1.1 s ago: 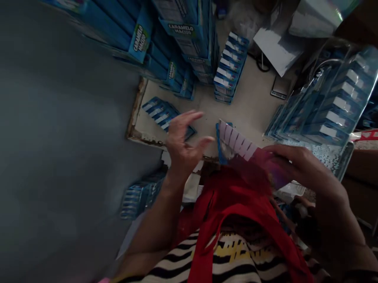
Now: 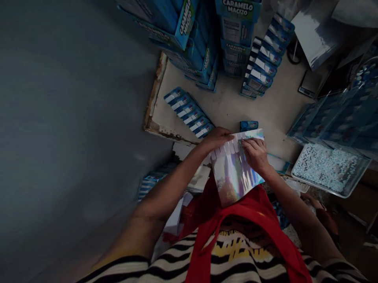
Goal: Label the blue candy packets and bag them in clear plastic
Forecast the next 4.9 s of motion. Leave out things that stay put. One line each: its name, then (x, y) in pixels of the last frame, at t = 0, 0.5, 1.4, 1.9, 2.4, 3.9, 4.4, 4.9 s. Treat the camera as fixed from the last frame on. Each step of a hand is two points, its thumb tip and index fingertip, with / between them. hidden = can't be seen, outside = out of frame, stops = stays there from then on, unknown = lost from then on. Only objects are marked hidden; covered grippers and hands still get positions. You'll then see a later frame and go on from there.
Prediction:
holographic sticker sheet: (237, 167) (190, 125) (180, 119) stops
holographic label strip: hidden (246, 132) (245, 125) (242, 125) (242, 125) (245, 124) stops
holographic label strip: hidden hidden (252, 142) (250, 139) (250, 138) (243, 133) stops
left hand: (233, 138)/(231, 141) (170, 92)/(168, 101) (238, 124)/(235, 128) (234, 124)/(233, 126) (234, 124)/(233, 127) (238, 132)/(233, 136) (237, 131)/(234, 134) (244, 132)/(240, 133)
right hand: (242, 147)/(239, 143) (252, 136)/(254, 140) (250, 123)/(252, 129) (250, 122)/(251, 126) (250, 122)/(250, 126) (250, 127)/(258, 128) (249, 127)/(256, 128) (250, 128)/(260, 127)

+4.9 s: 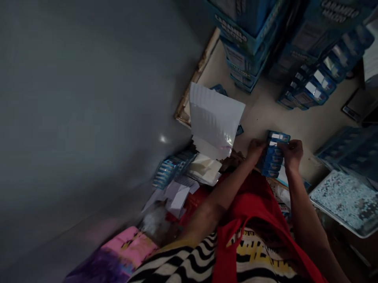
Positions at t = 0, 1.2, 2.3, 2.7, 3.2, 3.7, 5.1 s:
holographic sticker sheet: (215, 119) (228, 149) (228, 121) stops
holographic label strip: hidden hidden (280, 162) (273, 157) (269, 153) (269, 152) (275, 154)
holographic label strip: hidden hidden hidden hidden (274, 173) (276, 171) (267, 167)
left hand: (273, 145)/(268, 145) (239, 114)/(240, 117) (273, 156)/(269, 148) (270, 154)/(265, 157) (266, 150)/(262, 153) (265, 149)/(263, 152) (264, 163)/(258, 165)
right hand: (281, 142)/(289, 143) (247, 129)/(242, 119) (285, 164)/(281, 166) (283, 158)/(279, 160) (277, 152)/(275, 154) (276, 151)/(284, 155) (276, 167)/(284, 170)

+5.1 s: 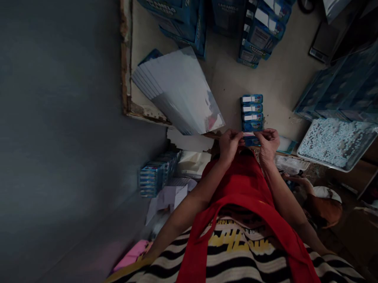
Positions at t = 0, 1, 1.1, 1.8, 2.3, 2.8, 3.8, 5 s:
holographic sticker sheet: (180, 91) (180, 91) (180, 91) (188, 102) (187, 103) (198, 111) (197, 98) (199, 100)
holographic label strip: (248, 134) (247, 126) (249, 127) hidden hidden hidden hidden (250, 127)
holographic label strip: hidden hidden hidden hidden hidden hidden (238, 109) (247, 136)
right hand: (257, 131)/(265, 132) (254, 124)/(265, 123) (255, 123)/(265, 123) (239, 116)/(237, 111) (210, 80)/(199, 63) (219, 94)/(211, 78) (242, 116)/(248, 120) (255, 133)/(254, 136)

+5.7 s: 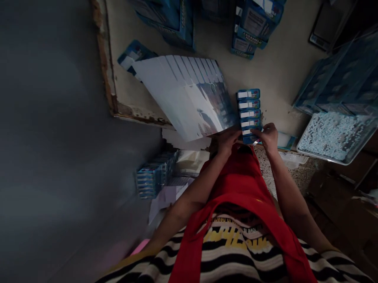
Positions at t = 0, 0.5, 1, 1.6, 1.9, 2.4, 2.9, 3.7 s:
holographic sticker sheet: (188, 94) (188, 94) (188, 94) (188, 94) (188, 94) (188, 94) (188, 94) (209, 98)
row of blue candy packets: (250, 116) (250, 116) (250, 116) (250, 116) (250, 116) (250, 120) (264, 103) (275, 81)
holographic label strip: (245, 94) (245, 94) (245, 94) (245, 94) (245, 94) (245, 94) (262, 77) hidden
holographic label strip: (246, 105) (246, 105) (246, 105) (246, 105) (246, 105) (246, 105) (263, 88) hidden
holographic label strip: (247, 114) (247, 114) (247, 114) (247, 114) (247, 114) (247, 114) (264, 99) hidden
holographic label strip: (247, 123) (247, 123) (247, 123) (247, 123) (247, 123) (247, 123) (263, 109) hidden
holographic label strip: (246, 132) (249, 133) (249, 133) (249, 133) (249, 133) (249, 133) (263, 118) hidden
holographic label strip: (257, 142) (253, 143) (247, 149) (248, 142) (248, 141) (249, 142) hidden hidden
left hand: (242, 129)/(239, 135) (249, 148)/(246, 144) (241, 147)/(239, 150) (240, 141)/(238, 144) (241, 140)/(239, 143) unknown
right hand: (253, 128)/(262, 129) (261, 128)/(264, 133) (253, 145)/(262, 140) (255, 139)/(264, 135) (254, 138)/(266, 133) (257, 131)/(260, 126) (280, 103)/(271, 109) (241, 117)/(246, 94)

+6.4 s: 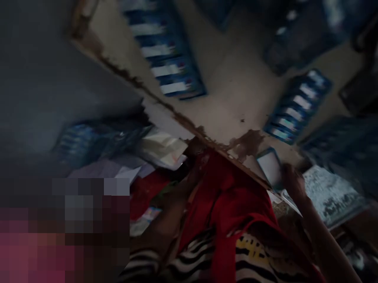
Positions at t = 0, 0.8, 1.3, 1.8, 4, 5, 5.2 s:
empty blue cardboard tray: (272, 168) (265, 167) (267, 171) (274, 180) (129, 135) (137, 159) (137, 159)
right hand: (280, 170)/(280, 168) (278, 172)/(275, 167) (275, 170)/(274, 169) (283, 176)/(281, 175) (181, 159)/(179, 149) (201, 160)/(198, 154) (201, 170)/(199, 166)

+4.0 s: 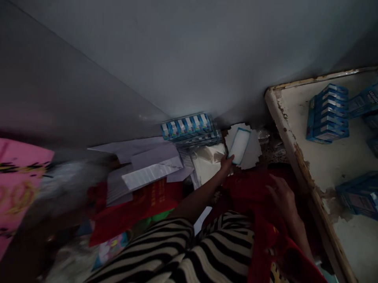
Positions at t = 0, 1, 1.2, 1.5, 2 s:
empty blue cardboard tray: (239, 146) (226, 167) (226, 167) (226, 167) (221, 163)
right hand: (269, 186)/(268, 176) (284, 198)/(282, 190) (301, 209)/(295, 202) (316, 177)/(321, 170) (268, 182)/(264, 180)

